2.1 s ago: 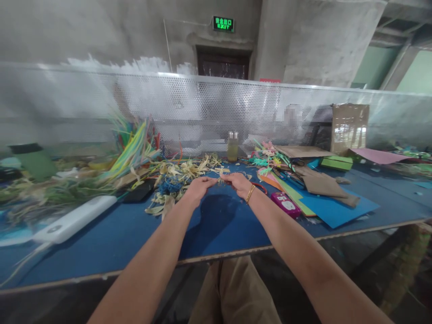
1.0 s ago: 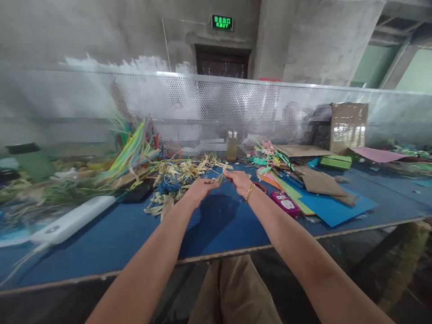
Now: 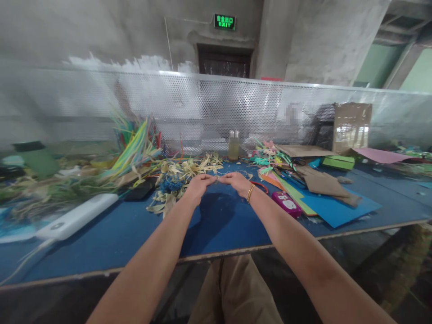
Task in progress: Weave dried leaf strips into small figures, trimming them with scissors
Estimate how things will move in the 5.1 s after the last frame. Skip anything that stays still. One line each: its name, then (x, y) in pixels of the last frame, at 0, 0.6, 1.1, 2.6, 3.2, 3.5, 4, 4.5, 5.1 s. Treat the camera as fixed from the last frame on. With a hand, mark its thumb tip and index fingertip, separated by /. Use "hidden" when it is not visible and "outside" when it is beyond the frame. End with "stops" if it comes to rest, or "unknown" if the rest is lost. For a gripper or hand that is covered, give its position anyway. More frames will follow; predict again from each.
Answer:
left hand: (218, 179)/(214, 181) (214, 173)/(212, 180) (212, 172)/(207, 179) (214, 172)/(216, 174) (214, 172)/(213, 173) (214, 174)/(211, 175) (212, 171)/(212, 172) (216, 175)/(213, 174) (216, 174)/(212, 177)

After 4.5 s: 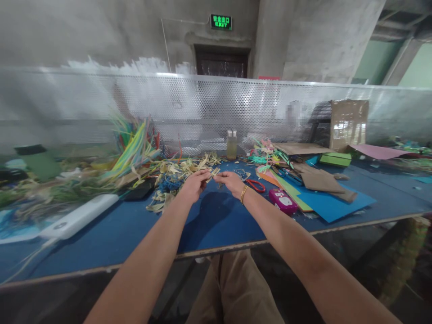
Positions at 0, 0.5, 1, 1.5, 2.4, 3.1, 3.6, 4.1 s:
left hand: (213, 174)/(210, 173) (213, 173)/(209, 176) (211, 173)/(207, 170) (212, 173)/(209, 175) (214, 174)/(213, 176) (213, 175)/(209, 177) (217, 178)/(214, 179) (205, 169)/(204, 175)

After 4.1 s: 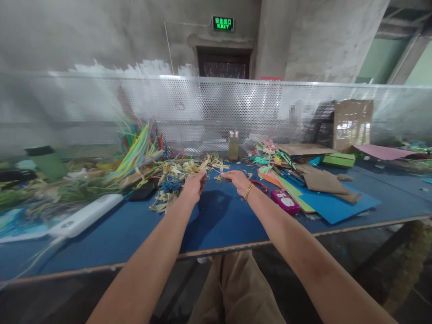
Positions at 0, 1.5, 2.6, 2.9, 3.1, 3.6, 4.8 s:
left hand: (207, 170)/(206, 176) (213, 173)/(208, 176) (215, 174)/(213, 175) (215, 174)/(215, 175) (215, 174)/(216, 174) (217, 174)/(213, 177) (219, 176)/(215, 175)

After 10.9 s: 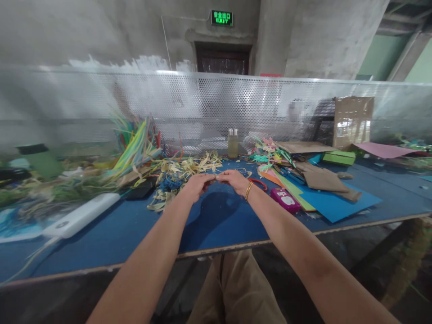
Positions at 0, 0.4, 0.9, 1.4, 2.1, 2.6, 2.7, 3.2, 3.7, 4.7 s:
right hand: (215, 179)/(218, 180) (216, 178)/(218, 179) (217, 181)/(218, 182) (217, 181)/(219, 184) (217, 182)/(219, 185) (215, 182)/(219, 185) (215, 182)/(220, 184) (215, 181)/(220, 183) (216, 174)/(218, 178) (220, 169)/(228, 174)

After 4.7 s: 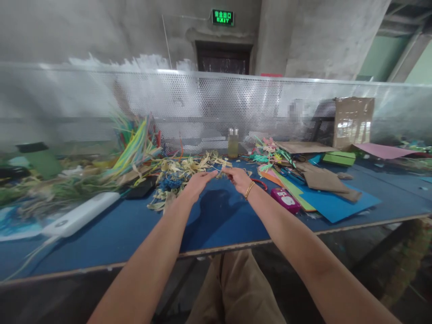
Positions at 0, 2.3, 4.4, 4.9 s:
small woven dried leaf figure: (221, 172) (216, 159) hidden hidden
bunch of dried leaf strips: (184, 167) (184, 167) (182, 173) (161, 166)
left hand: (218, 172)/(216, 177) (223, 183)/(224, 188) (145, 205)/(166, 202) (165, 201)/(174, 198)
right hand: (221, 169)/(228, 174) (215, 159)/(220, 159) (188, 162)/(187, 162) (159, 156)/(157, 156)

